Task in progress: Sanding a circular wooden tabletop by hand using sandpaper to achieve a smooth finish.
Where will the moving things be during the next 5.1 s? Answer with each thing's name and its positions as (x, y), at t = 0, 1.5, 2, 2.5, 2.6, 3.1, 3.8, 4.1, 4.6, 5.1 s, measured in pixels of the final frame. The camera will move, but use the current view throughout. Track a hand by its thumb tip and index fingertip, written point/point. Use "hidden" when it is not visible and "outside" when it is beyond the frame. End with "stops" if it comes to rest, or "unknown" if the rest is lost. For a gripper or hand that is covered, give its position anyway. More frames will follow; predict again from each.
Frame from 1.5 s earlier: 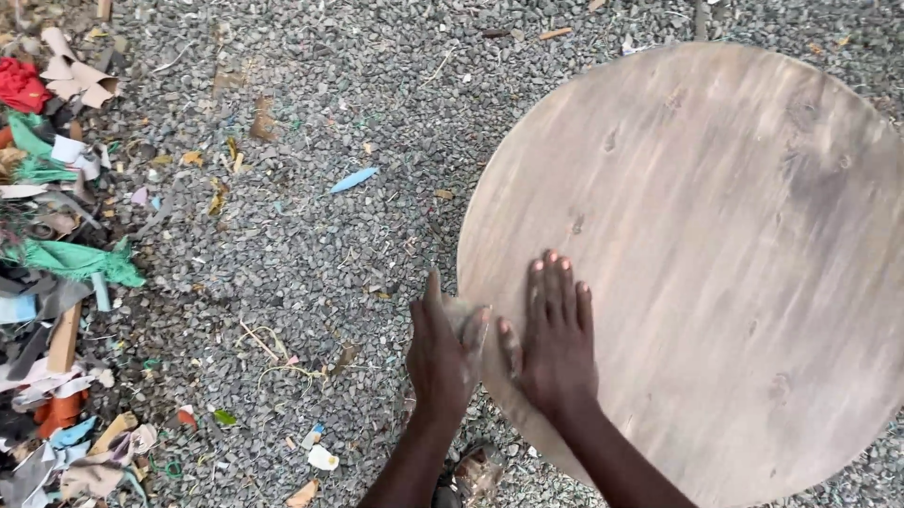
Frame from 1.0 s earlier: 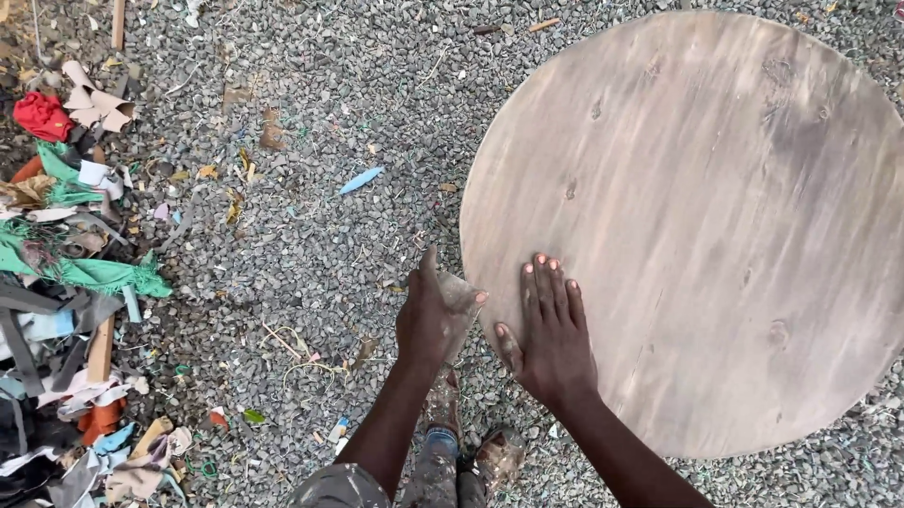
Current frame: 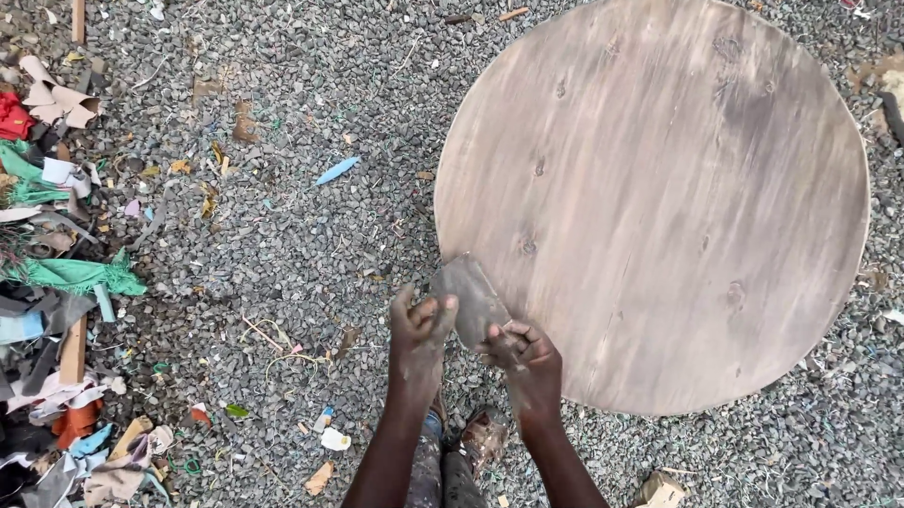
folded grey sandpaper piece: (470, 299) (431, 264) (447, 254) (478, 227) (488, 194) (476, 246) (486, 264) (493, 280) (512, 270) (525, 347)
left hand: (445, 300)/(407, 285) (457, 268)/(447, 269) (464, 256)/(458, 257) (488, 260)/(479, 260) (479, 287)/(472, 283) (485, 247)/(489, 251) (496, 261)/(498, 276) (503, 305)/(499, 308) (525, 283)/(520, 285) (532, 366)/(534, 351)
right hand: (491, 344)/(497, 331) (487, 255)/(519, 202) (504, 252)/(520, 204) (526, 262)/(535, 211) (528, 262)/(537, 211) (521, 279)/(537, 234) (518, 319)/(548, 278) (517, 320)/(544, 281) (599, 346)/(618, 309) (597, 346)/(630, 308)

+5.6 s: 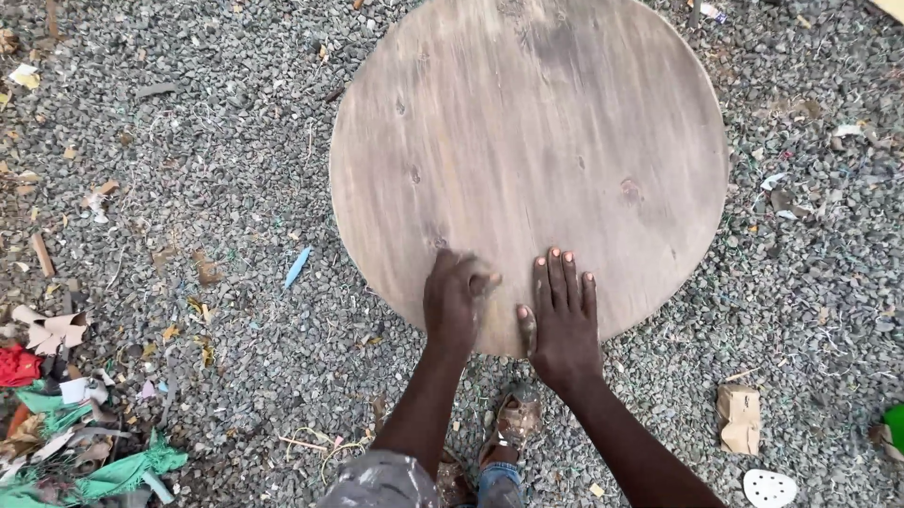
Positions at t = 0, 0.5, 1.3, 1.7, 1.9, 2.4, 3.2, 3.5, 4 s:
folded grey sandpaper piece: (477, 277) (465, 294) (461, 248) (473, 309) (507, 360) (505, 301) (504, 352) (494, 311) (480, 344)
left hand: (475, 271)/(472, 276) (467, 279)/(467, 280) (476, 246)/(470, 250) (503, 318)/(497, 312) (514, 358)/(511, 350) (521, 315)/(514, 311) (515, 346)/(514, 337) (510, 314)/(508, 318) (497, 349)/(490, 342)
right hand: (514, 307)/(536, 259) (507, 312)/(529, 264) (496, 432)/(519, 386) (579, 326)/(591, 297) (554, 289)/(575, 244) (542, 291)/(576, 246) (540, 292)/(575, 246) (537, 292)/(572, 247) (532, 305)/(572, 259)

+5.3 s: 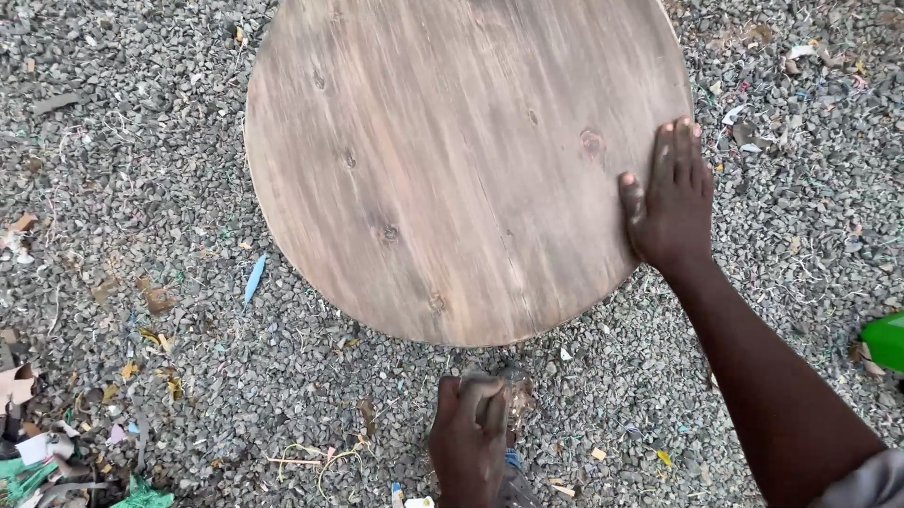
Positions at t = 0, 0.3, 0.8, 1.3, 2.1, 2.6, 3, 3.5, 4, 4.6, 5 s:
folded grey sandpaper piece: (483, 394) (498, 302) (529, 298) (535, 320) (510, 269) (492, 196) (500, 186) (525, 295) (556, 224) (554, 127) (505, 6)
left hand: (504, 390)/(497, 386) (514, 307)/(508, 306) (540, 301)/(536, 302) (546, 316)/(546, 312) (531, 261)/(517, 283) (512, 198)/(500, 216) (517, 192)/(507, 205) (544, 297)/(538, 287) (580, 216)/(563, 220) (553, 100)/(551, 121) outside/(517, 9)
right hand: (616, 176)/(653, 127) (557, 226)/(595, 173) (566, 225)/(598, 175) (561, 228)/(592, 181) (561, 229)/(592, 182) (561, 229)/(595, 180) (563, 228)/(594, 182) (596, 226)/(623, 191) (598, 146)/(610, 107) (574, 74)/(603, 28) (617, 19)/outside

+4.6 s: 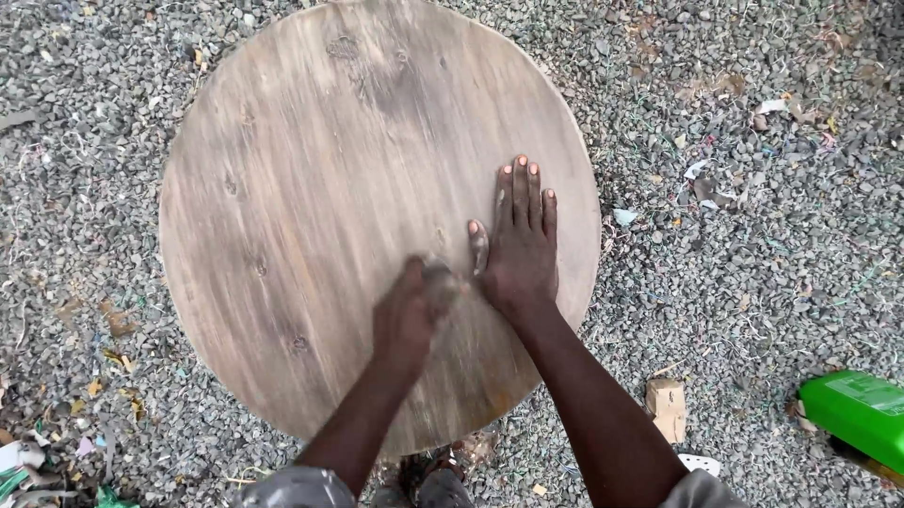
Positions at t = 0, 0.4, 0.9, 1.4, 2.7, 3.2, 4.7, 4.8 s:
folded grey sandpaper piece: (439, 284) (400, 149) (487, 195) (488, 113) (497, 65) (552, 169) (327, 132) (334, 200)
left hand: (431, 268)/(443, 266) (429, 142)/(413, 151) (512, 200)/(503, 192) (506, 148)/(501, 111) (506, 42)/(492, 36) (567, 165)/(571, 164) (333, 86)/(324, 88) (343, 156)/(329, 159)
right hand: (470, 217)/(503, 167) (514, 164)/(560, 125) (544, 135)/(572, 113) (560, 152)/(576, 115) (615, 128)/(610, 97) (655, 171)/(594, 149) (406, 305)/(413, 245) (405, 277)/(413, 220)

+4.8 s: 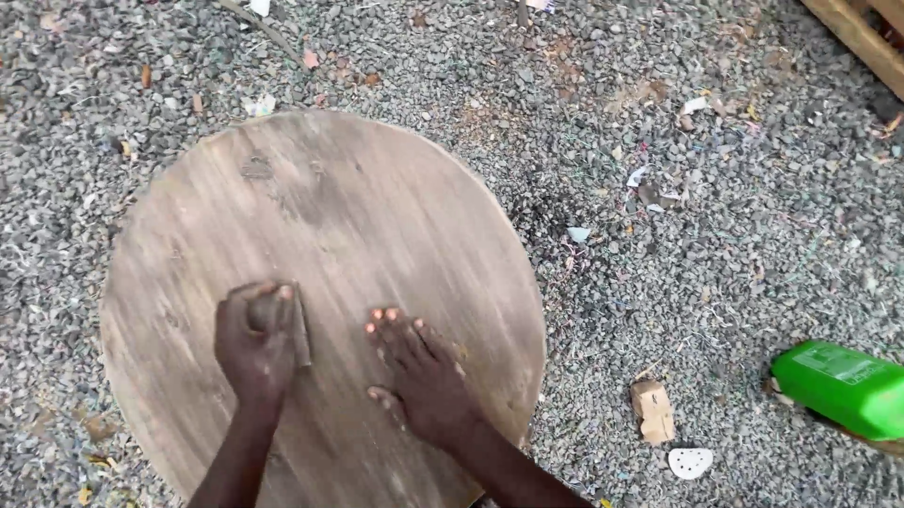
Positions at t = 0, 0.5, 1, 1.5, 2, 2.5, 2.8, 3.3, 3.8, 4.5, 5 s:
folded grey sandpaper piece: (285, 325) (284, 157) (288, 162) (328, 190) (306, 162) (257, 128) (284, 184) (237, 130) (265, 203) (247, 143) (305, 397)
left hand: (288, 280)/(275, 285) (315, 145)/(304, 154) (323, 157)/(315, 140) (302, 140)/(308, 142) (296, 163)/(305, 147) (267, 130)/(268, 128) (298, 173)/(294, 178) (255, 133)/(249, 141) (256, 186)/(269, 176) (281, 171)/(269, 152) (312, 369)/(320, 366)
right hand: (367, 384)/(368, 325) (344, 128)/(355, 112) (351, 122)/(347, 107) (362, 129)/(353, 107) (357, 108)/(348, 102) (338, 128)/(348, 99) (326, 141)/(344, 101) (311, 161)/(342, 101) (303, 161)/(337, 100) (305, 164)/(335, 100) (281, 231)/(298, 155)

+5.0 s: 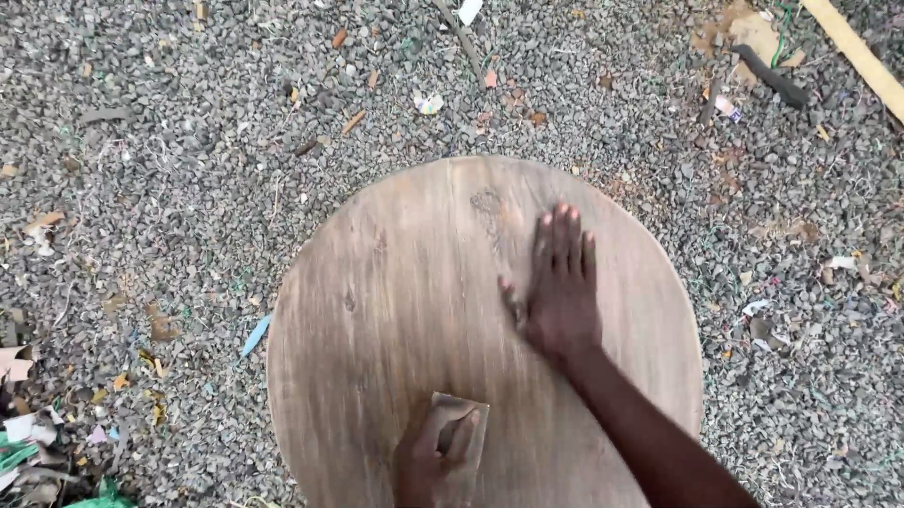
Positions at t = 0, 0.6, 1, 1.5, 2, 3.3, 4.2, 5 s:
folded grey sandpaper piece: (456, 435) (406, 427) (415, 348) (403, 320) (392, 307) (411, 257) (441, 152) (441, 178)
left hand: (470, 411)/(475, 410) (416, 393)/(418, 386) (420, 327)/(409, 314) (418, 355)/(429, 316) (424, 306)/(411, 269) (417, 248)/(417, 210) (448, 156)/(442, 163) (455, 176)/(449, 183)
right hand: (497, 277)/(540, 215) (517, 163)/(571, 121) (429, 374)/(446, 306) (440, 239)/(457, 183) (455, 249)/(452, 213) (468, 153)/(469, 150) (477, 164)/(462, 146) (478, 174)/(474, 126)

